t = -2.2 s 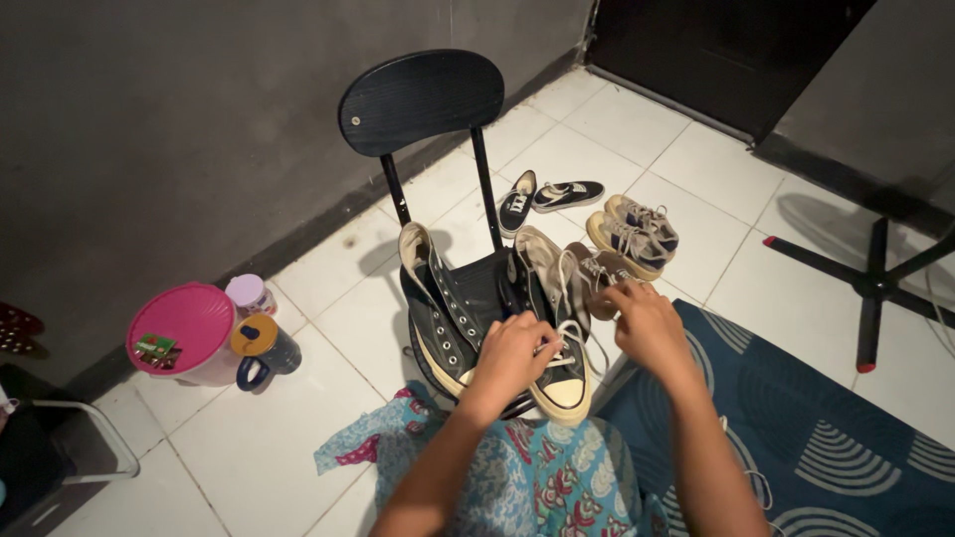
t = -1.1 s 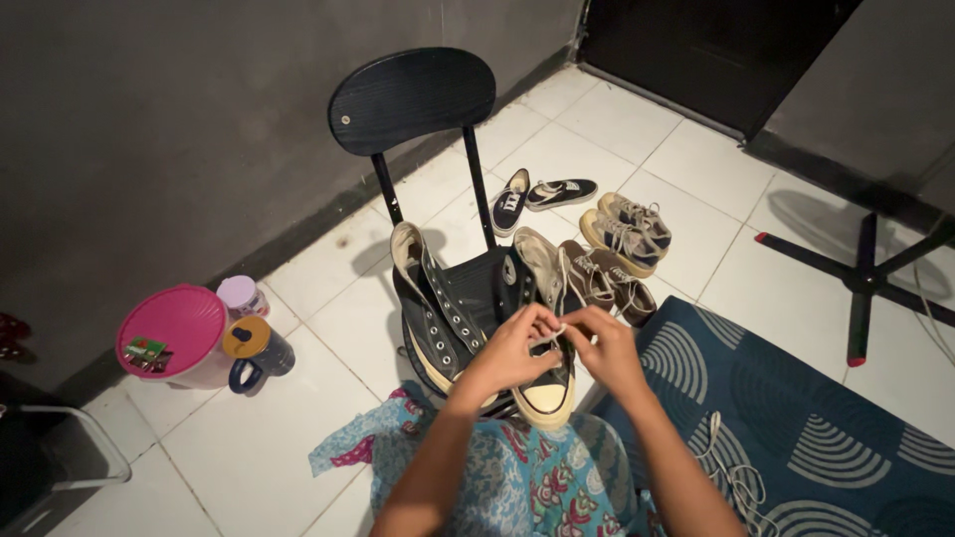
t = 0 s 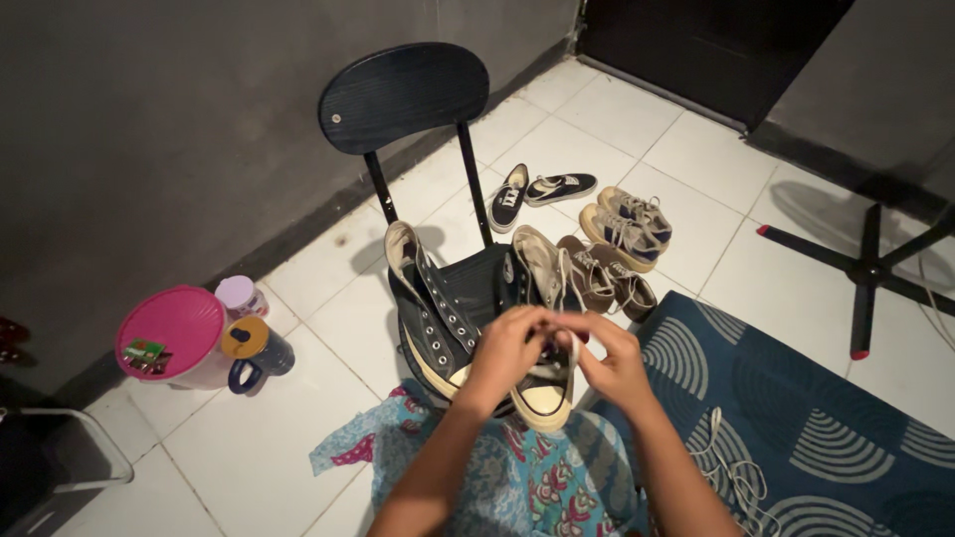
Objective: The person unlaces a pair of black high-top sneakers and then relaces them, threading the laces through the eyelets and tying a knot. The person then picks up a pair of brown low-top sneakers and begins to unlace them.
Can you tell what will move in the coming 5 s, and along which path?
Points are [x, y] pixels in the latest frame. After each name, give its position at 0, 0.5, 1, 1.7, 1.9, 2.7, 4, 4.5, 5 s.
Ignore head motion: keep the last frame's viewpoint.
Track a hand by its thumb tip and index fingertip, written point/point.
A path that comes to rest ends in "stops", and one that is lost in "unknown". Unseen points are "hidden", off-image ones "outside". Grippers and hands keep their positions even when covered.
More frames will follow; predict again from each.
white shoelace: [564, 343] [555, 338] [514, 348] [526, 362] [536, 352] [530, 353] [567, 316] [603, 343] [552, 339]
left hand: [550, 328]/[555, 314] [562, 349]/[568, 328] [493, 289]/[503, 244] [533, 336]/[527, 333] [529, 340]/[516, 338] [520, 338]/[512, 336] [543, 315]/[544, 311] [552, 347]/[548, 336] [549, 298]/[560, 288]
right hand: [565, 340]/[558, 320] [587, 327]/[574, 317] [548, 360]/[548, 344] [541, 357]/[543, 351] [553, 335]/[554, 335] [538, 339]/[538, 336] [554, 340]/[559, 306] [609, 319]/[593, 311] [533, 341]/[525, 338]

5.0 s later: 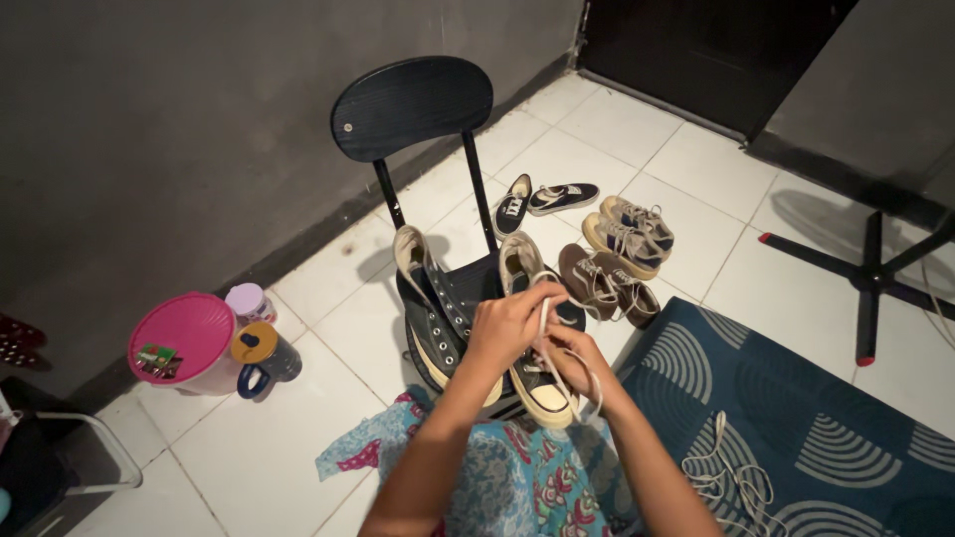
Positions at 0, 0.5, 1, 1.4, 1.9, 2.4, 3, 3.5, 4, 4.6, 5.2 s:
white shoelace: [555, 340] [585, 329] [566, 347] [571, 347] [554, 348] [544, 341] [522, 335] [513, 370] [531, 364] [506, 335] [523, 342]
left hand: [551, 298]/[562, 289] [543, 341]/[539, 329] [546, 346]/[541, 349] [546, 354]/[532, 345] [547, 335]/[546, 337] [533, 329]/[543, 332] [501, 312]/[517, 301] [556, 361]/[556, 339] [543, 334]/[546, 326] [530, 310]/[533, 302] [538, 343]/[534, 316]
right hand: [536, 343]/[529, 340] [617, 308]/[621, 299] [557, 378]/[574, 316] [575, 383]/[572, 318] [552, 349]/[555, 331] [556, 346]/[557, 335] [550, 352]/[550, 332] [563, 343]/[555, 326] [553, 347]/[563, 306] [552, 344]/[554, 337] [555, 338]/[560, 319]

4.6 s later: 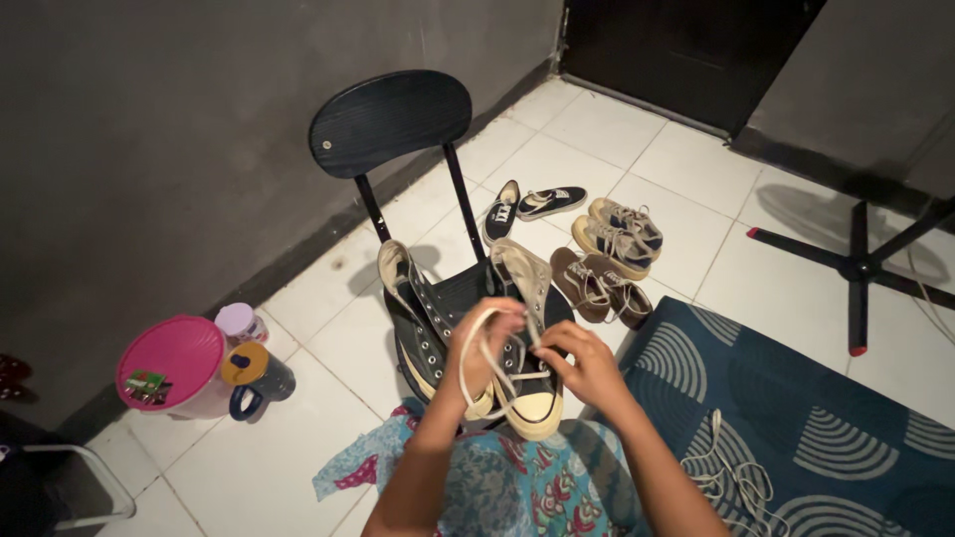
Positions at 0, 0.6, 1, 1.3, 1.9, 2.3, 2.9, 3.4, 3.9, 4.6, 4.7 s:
white shoelace: [492, 349] [511, 354] [529, 355] [534, 342] [513, 320] [527, 332] [517, 316] [562, 352] [564, 352] [561, 365] [555, 366]
left hand: [514, 322]/[518, 314] [526, 354]/[520, 327] [511, 362]/[529, 345] [533, 360]/[534, 354] [501, 279]/[519, 296] [527, 333]/[545, 317] [498, 324]/[505, 272] [561, 373]/[554, 353] [552, 363]/[553, 349] [543, 355]/[549, 338] [544, 344]/[533, 326]
right hand: [539, 354]/[541, 347] [542, 348]/[546, 329] [538, 388]/[543, 375] [540, 365]/[543, 357] [528, 400]/[546, 344] [518, 371]/[517, 364] [536, 316]/[537, 347] [626, 278]/[616, 326] [623, 289]/[621, 336] [557, 378]/[576, 376] [556, 387]/[578, 383]

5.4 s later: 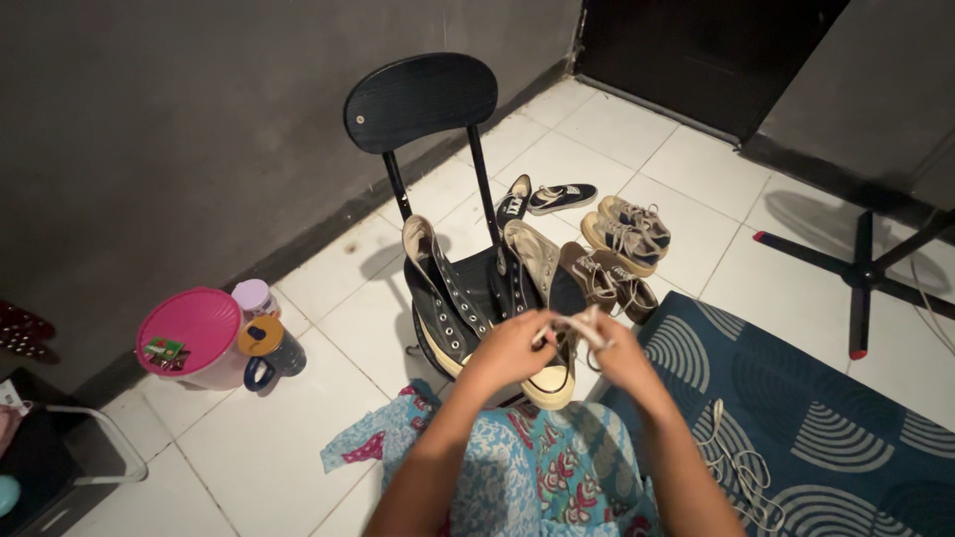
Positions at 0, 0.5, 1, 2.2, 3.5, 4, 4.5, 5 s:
black high-top sneaker: [445, 303] [445, 303] [445, 303] [445, 303] [439, 307] [318, 321] [218, 463] [227, 516]
black high-top sneaker: [534, 315] [538, 317] [537, 313] [537, 313] [511, 317] [371, 309] [262, 439] [269, 496]
white shoelace: [577, 330] [603, 316] [590, 339] [747, 462] [694, 438] [694, 438] hidden hidden
left hand: [556, 343]/[559, 323] [564, 314]/[565, 310] [610, 317]/[602, 309] [729, 432]/[741, 419] [434, 286]/[403, 288] [320, 303]/[304, 297] [220, 440]/[202, 431] [233, 495]/[218, 491]
right hand: [586, 334]/[571, 326] [627, 303]/[615, 314] [599, 346]/[577, 319] [767, 471]/[772, 466] [502, 280]/[521, 286] [372, 277]/[398, 282] [255, 410]/[275, 411] [261, 472]/[262, 466]

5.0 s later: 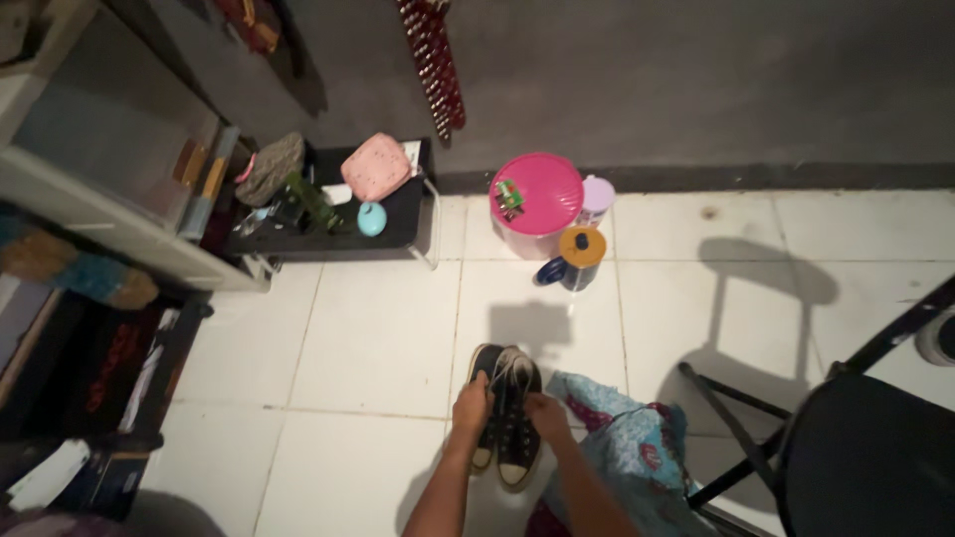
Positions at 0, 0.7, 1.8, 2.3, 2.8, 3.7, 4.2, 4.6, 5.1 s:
black high-top sneaker: [483, 403] outside stops
brown low-top sneaker: outside outside [700, 339] [717, 354] [746, 373] outside outside outside outside
brown low-top sneaker: outside outside [753, 361] [781, 377] [793, 408] outside outside outside outside
brown sneaker's white lace: outside outside outside outside [698, 334] [902, 326] [872, 361] [863, 390] [852, 422]
left hand: [494, 388]/[488, 375] [592, 345]/[585, 311] [740, 411]/[743, 387] [731, 433]/[747, 388] [750, 443]/[750, 435] outside outside outside outside
right hand: [521, 391]/[522, 382] [614, 329]/[638, 299] [753, 412]/[777, 397] [745, 441]/[801, 404] [750, 448]/[760, 456] outside outside outside outside

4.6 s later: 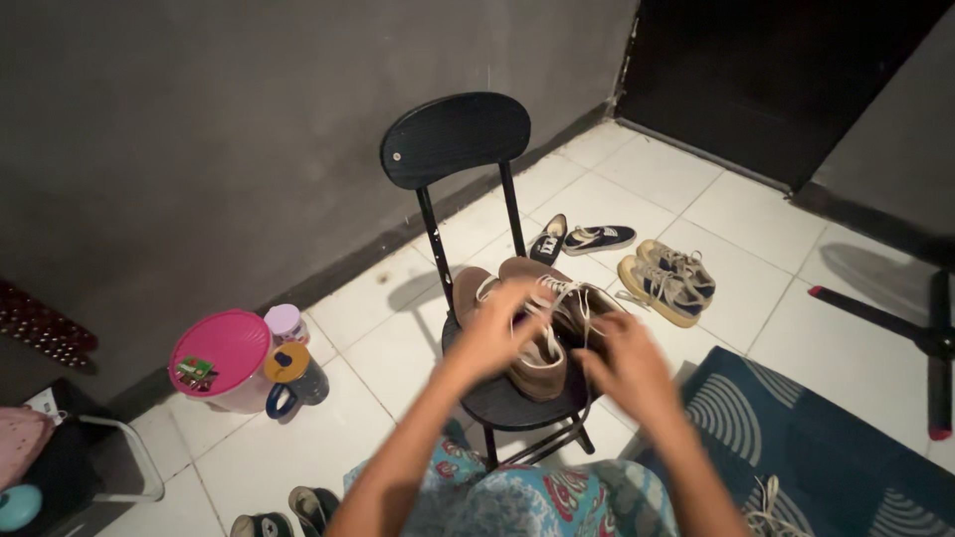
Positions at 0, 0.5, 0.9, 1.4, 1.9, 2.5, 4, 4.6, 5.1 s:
brown low-top sneaker: [510, 337] [524, 361] [572, 347] [558, 345] [558, 358] [557, 367] [569, 402] stops
brown low-top sneaker: [564, 304] [566, 318] [512, 329] [506, 337] [502, 357] [505, 370] [501, 388] stops
brown sneaker's white lace: [506, 319] [524, 340] [576, 334] [561, 332] [557, 346] [561, 363] [553, 368] [579, 369] [557, 388]
left hand: [548, 317]/[550, 296] [556, 278]/[540, 293] [511, 335]/[490, 347] [495, 359]/[480, 327] [484, 397]/[477, 354] [523, 354]/[523, 321] [523, 325]/[540, 345] [562, 374]/[560, 360] [568, 366]/[565, 366]
right hand: [577, 354]/[592, 319] [573, 381]/[574, 359] [588, 306]/[578, 275] [545, 351]/[573, 303] [541, 361]/[571, 315] [542, 378]/[571, 328] [590, 357]/[586, 342] [662, 339]/[669, 316] [567, 393]/[591, 347]

